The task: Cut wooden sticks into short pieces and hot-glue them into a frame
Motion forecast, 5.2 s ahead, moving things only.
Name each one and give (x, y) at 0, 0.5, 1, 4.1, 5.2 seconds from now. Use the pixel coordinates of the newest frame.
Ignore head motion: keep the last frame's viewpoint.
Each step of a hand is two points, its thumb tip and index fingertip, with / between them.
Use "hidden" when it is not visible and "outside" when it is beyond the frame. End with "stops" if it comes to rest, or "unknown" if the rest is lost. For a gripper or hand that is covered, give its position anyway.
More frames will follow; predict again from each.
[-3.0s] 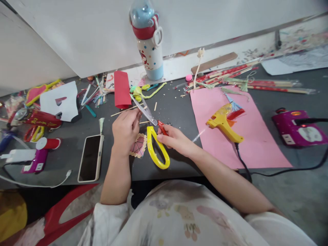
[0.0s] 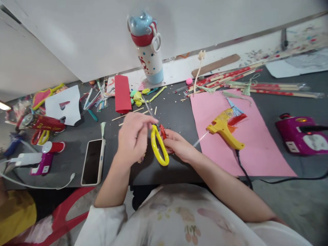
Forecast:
scissors with yellow and red handles: (155, 128) (154, 133) (153, 134) (154, 131) (152, 135)
left hand: (146, 124)/(157, 122) (140, 121)/(143, 117) (139, 121)/(143, 117) (140, 123)/(147, 116) (138, 125)/(144, 124)
right hand: (160, 142)/(161, 139) (153, 151)/(157, 142) (152, 155)/(157, 143) (160, 142)/(160, 139) (154, 152)/(158, 143)

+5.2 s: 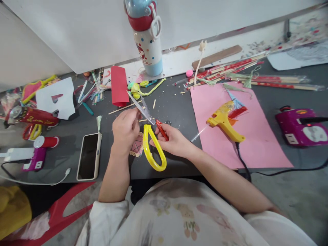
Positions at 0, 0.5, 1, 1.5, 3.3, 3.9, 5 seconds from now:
scissors with yellow and red handles: (151, 127) (150, 127) (151, 127) (152, 127) (151, 118) (152, 124) (150, 126)
left hand: (136, 117)/(142, 116) (137, 116)/(142, 117) (137, 115)/(143, 114) (136, 118)/(143, 114) (164, 127)/(173, 126) (141, 113)/(143, 108) (138, 115)/(144, 110)

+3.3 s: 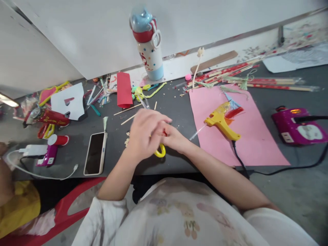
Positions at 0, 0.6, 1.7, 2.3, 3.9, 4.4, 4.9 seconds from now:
scissors with yellow and red handles: (151, 116) (153, 123) (151, 124) (151, 123) (153, 110) (154, 110) (151, 114)
left hand: (161, 123)/(169, 122) (142, 112)/(144, 108) (140, 115)/(145, 110) (140, 114)/(146, 110) (179, 126)/(185, 126) (180, 125)/(188, 125) (170, 116)/(177, 113)
right hand: (152, 138)/(158, 133) (152, 139)/(156, 132) (152, 141)/(156, 133) (158, 128)/(158, 131) unknown

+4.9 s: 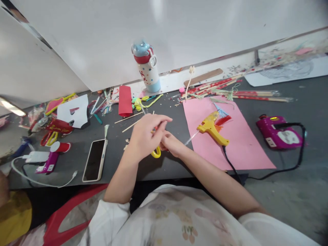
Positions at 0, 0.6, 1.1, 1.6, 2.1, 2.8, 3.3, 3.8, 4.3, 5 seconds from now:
scissors with yellow and red handles: (149, 122) (152, 126) (152, 128) (151, 129) (152, 130) (150, 124) (149, 119) (150, 121) (154, 128) (154, 124)
left hand: (164, 123)/(170, 121) (146, 119)/(147, 115) (144, 121)/(146, 118) (140, 123)/(146, 118) (140, 123)/(145, 118) (158, 124)/(165, 123) (166, 131)/(176, 130) (166, 134)/(177, 129) (141, 117)/(142, 114) (148, 116)/(149, 116)
right hand: (152, 133)/(155, 138) (153, 137)/(156, 135) (150, 141)/(156, 137) (152, 136)/(157, 138) (149, 140)/(155, 138) unknown

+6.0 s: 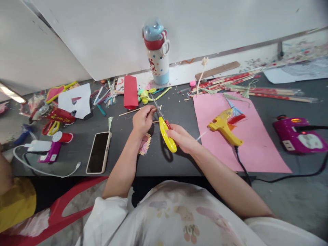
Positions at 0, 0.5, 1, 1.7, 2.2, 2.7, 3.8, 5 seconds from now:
left hand: (155, 109)/(157, 110) (152, 110)/(155, 109) (150, 112)/(152, 117) (150, 114)/(152, 109) (150, 111)/(151, 107) (151, 111)/(153, 108) (154, 113)/(154, 111) (158, 110)/(158, 109)
right hand: (162, 131)/(167, 135) (161, 131)/(164, 131) (159, 137)/(165, 132) (164, 133)/(162, 134) (169, 136)/(160, 132) (165, 130)/(165, 135) (162, 131)/(166, 135) (165, 128)/(167, 132)

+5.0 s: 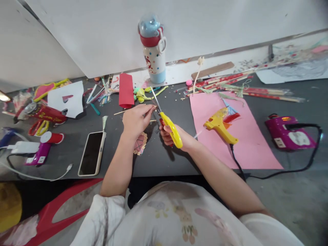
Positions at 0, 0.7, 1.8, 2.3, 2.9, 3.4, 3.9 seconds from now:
scissors with yellow and red handles: (162, 117) (163, 114) (165, 113) (170, 111) (163, 113) (164, 112) (175, 109)
short wooden stick piece: (155, 107) (156, 106) (157, 104) (155, 104) (153, 102) (155, 103) (150, 103)
right hand: (162, 127)/(163, 131) (163, 122)/(164, 127) (168, 119)/(164, 126) (172, 112)/(165, 123) (158, 128)/(162, 127) (162, 124)/(166, 128) (168, 127)/(165, 121)

